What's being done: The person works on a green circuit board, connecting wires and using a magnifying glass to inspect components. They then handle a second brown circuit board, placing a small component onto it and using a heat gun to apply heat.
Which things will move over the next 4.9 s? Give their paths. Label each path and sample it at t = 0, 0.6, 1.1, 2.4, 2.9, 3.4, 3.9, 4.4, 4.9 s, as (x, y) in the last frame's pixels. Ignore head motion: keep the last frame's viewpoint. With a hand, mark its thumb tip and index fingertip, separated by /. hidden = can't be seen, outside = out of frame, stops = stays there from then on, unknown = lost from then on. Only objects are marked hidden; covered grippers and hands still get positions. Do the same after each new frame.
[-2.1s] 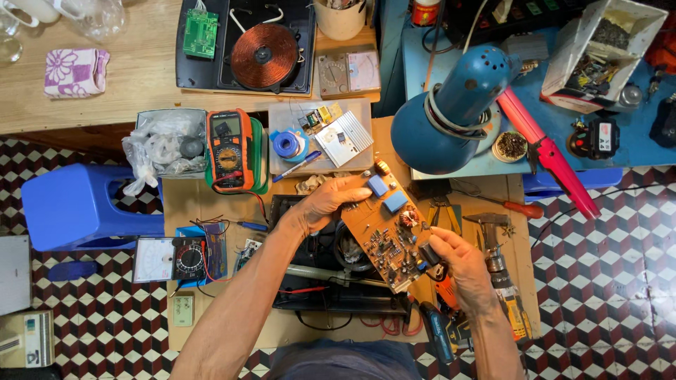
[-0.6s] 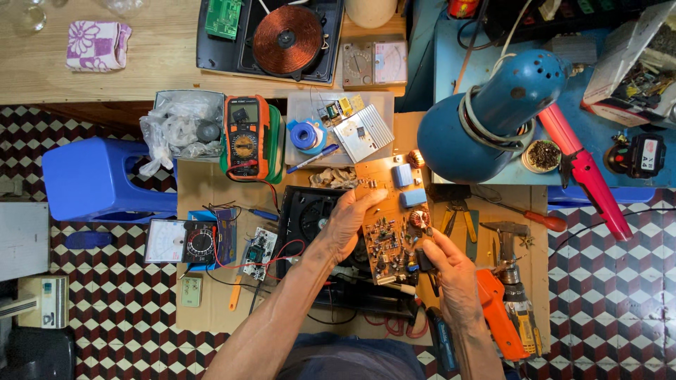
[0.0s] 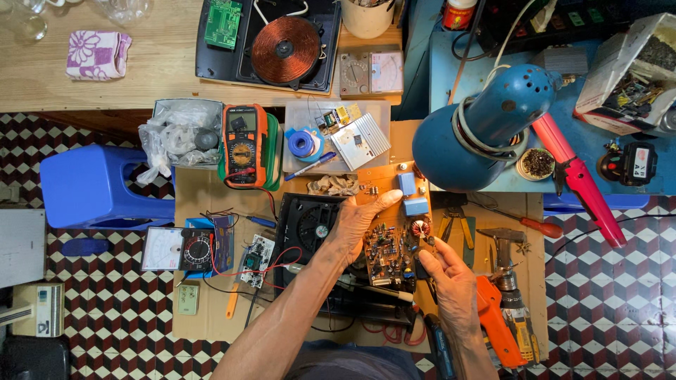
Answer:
circuit board with brown and green sides: (393, 225) (344, 297) (306, 316) (482, 356) (437, 329) (434, 333) (426, 322) (436, 333) (437, 332)
open tin can of scraps: (365, 252) (365, 252) (365, 252) (281, 258) (200, 320) (199, 337) (187, 325) (205, 296) (201, 295)
left hand: (395, 199)/(393, 185) (328, 272)/(334, 262) (292, 299)/(298, 286) (288, 291)/(249, 236) (216, 329)/(166, 310) (211, 348)/(163, 330) (199, 337)/(146, 326) (214, 308)/(166, 287) (270, 313)/(264, 294)
right hand: (425, 256)/(424, 235) (380, 301)/(384, 276) (312, 315)/(330, 276) (486, 336)/(467, 310) (427, 309)/(418, 296) (424, 311)/(413, 296) (420, 305)/(408, 287) (429, 315)/(418, 295) (436, 318)/(426, 298)

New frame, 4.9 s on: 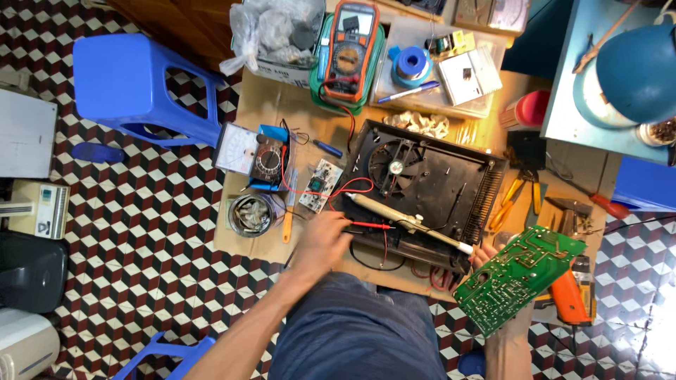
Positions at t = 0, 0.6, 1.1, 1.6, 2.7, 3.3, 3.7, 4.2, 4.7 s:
circuit board with brown and green sides: (515, 277) (517, 281) (509, 281) (478, 268) (439, 229) (449, 223) (478, 232) (483, 217) (443, 206)
cream-handled soldering iron: (405, 221) (407, 231) (404, 250) (383, 214) stops
left hand: (348, 231)/(345, 212) (375, 229)/(378, 211) (372, 254)/(371, 242) (459, 247)/(453, 214) (443, 215)/(436, 211) (466, 215)/(437, 203) (505, 231)/(443, 202) (494, 229)/(435, 190) (419, 198)/(422, 194)
right hand: (520, 262)/(504, 245) (518, 264)/(503, 250) (505, 261)/(493, 248) (507, 243)/(483, 234) outside outside outside (498, 201)/(484, 196) (461, 167)/(458, 166)

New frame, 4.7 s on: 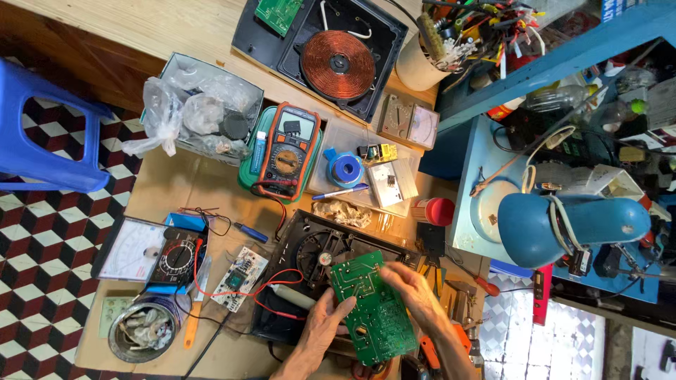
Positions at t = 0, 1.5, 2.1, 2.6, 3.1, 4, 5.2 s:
circuit board with brown and green sides: (372, 306) (432, 296) (450, 307) (437, 311) (439, 318) (414, 331) (406, 335)
small metal component: hidden hidden (483, 285) hidden hidden (446, 289) (430, 292)
left hand: (351, 301)/(351, 290) (424, 283)/(422, 272) (448, 285)/(444, 274) (439, 287)/(435, 279) (442, 299)/(416, 273) (409, 296)/(411, 289) (413, 303)/(413, 291)
right hand: (388, 268)/(384, 263) (464, 284)/(462, 275) (496, 290)/(491, 287) (469, 294)/(460, 289) (460, 307)/(455, 303) (452, 313)/(448, 297) (437, 302)/(433, 296)

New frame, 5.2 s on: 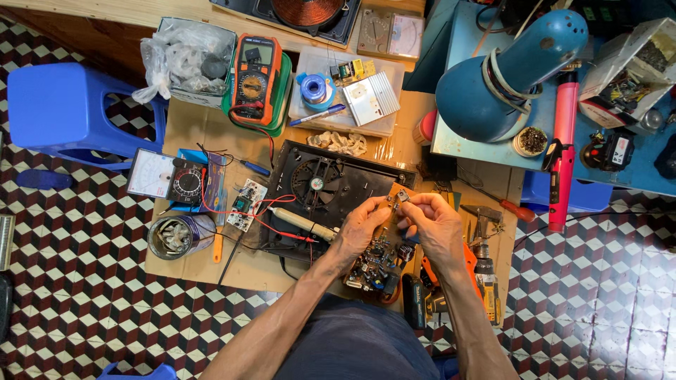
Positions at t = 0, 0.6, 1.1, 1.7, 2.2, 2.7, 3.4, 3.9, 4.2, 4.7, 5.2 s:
circuit board with brown and green sides: (384, 243) (383, 245) (384, 246) (386, 246) (387, 246) (386, 247) (389, 238) (389, 228) (419, 237) (432, 235) (443, 242)
small metal component: (402, 196) (408, 197) (413, 197) (405, 205) (404, 207) (406, 207) (388, 191) (372, 198) (362, 202) stops
left hand: (386, 209)/(394, 203) (388, 211)/(397, 204) (391, 212)/(399, 204) (395, 212)/(394, 212) (396, 215)/(395, 214) (396, 216)/(396, 215) (386, 206)/(389, 207) (381, 197)/(384, 192) (333, 203)/(341, 203) (378, 186)/(375, 171) (363, 191)/(357, 184)
right hand: (407, 204)/(408, 202) (404, 206)/(408, 198) (411, 205)/(417, 197) (412, 212)/(419, 198) (411, 214)/(416, 199) (409, 215)/(415, 200) (438, 201)/(440, 191) (414, 203)/(408, 194) (450, 218)/(444, 209) (467, 223)/(462, 214) (478, 227)/(473, 219)

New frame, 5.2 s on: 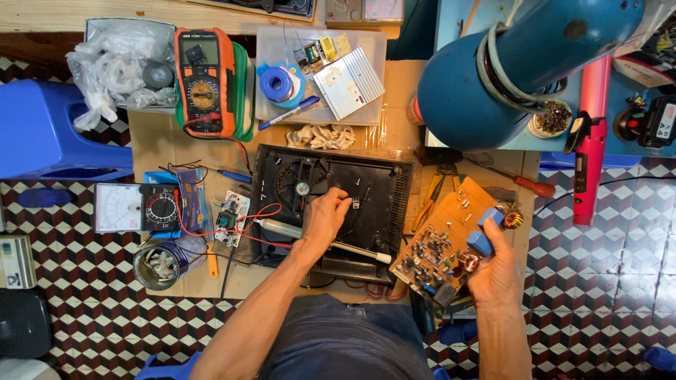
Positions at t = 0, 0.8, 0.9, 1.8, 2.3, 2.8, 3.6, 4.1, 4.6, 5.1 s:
circuit board with brown and green sides: (449, 241) (411, 204) (411, 203) (414, 205) (414, 206) (410, 208) (409, 209) (407, 212) stops
small metal component: (355, 203) (363, 166) (372, 160) (394, 161) (392, 160) (385, 163) (383, 164) (380, 162) (376, 166) (375, 169)
left hand: (353, 193)/(345, 185) (363, 171)/(360, 162) (369, 166)/(368, 155) (384, 160)/(388, 152) (382, 158)/(386, 151) (376, 161)/(380, 156) (375, 163)/(379, 158) (372, 159)/(373, 154) (374, 174)/(374, 161) (372, 176)/(374, 164)
right hand: (488, 223)/(483, 211) (440, 174)/(432, 165) (439, 173)/(431, 161) (437, 176)/(430, 158) (433, 175)/(428, 156) (428, 178)/(423, 164) (426, 179)/(421, 163) (428, 180)/(421, 168) (426, 181)/(416, 170) (424, 182)/(415, 169)

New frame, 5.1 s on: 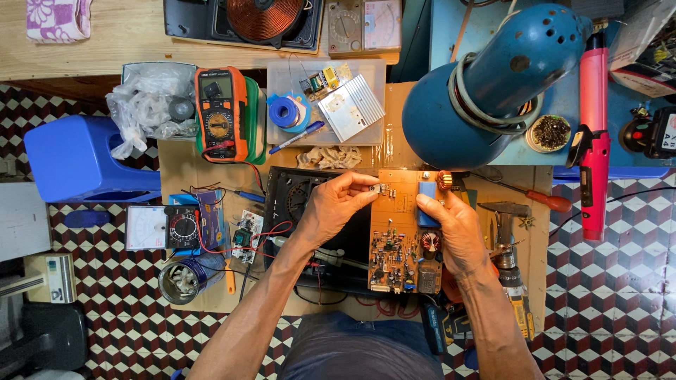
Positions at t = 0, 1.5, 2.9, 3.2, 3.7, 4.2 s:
circuit board with brown and green sides: (407, 231) (407, 233) (408, 233) (407, 236) (408, 239) (412, 245)
small metal component: (376, 188) (377, 191) (381, 193) (380, 197) (382, 200) (390, 220)
left hand: (373, 195)/(376, 183) (374, 198)/(375, 187) (376, 194)/(374, 187) (373, 194)/(370, 186) (377, 197)/(372, 185) (381, 224)/(381, 214)
right hand: (424, 199)/(417, 186) (423, 201)/(416, 189) (423, 202)/(416, 189) (419, 206)/(415, 192) (421, 206)/(414, 193) (432, 237)/(428, 225)

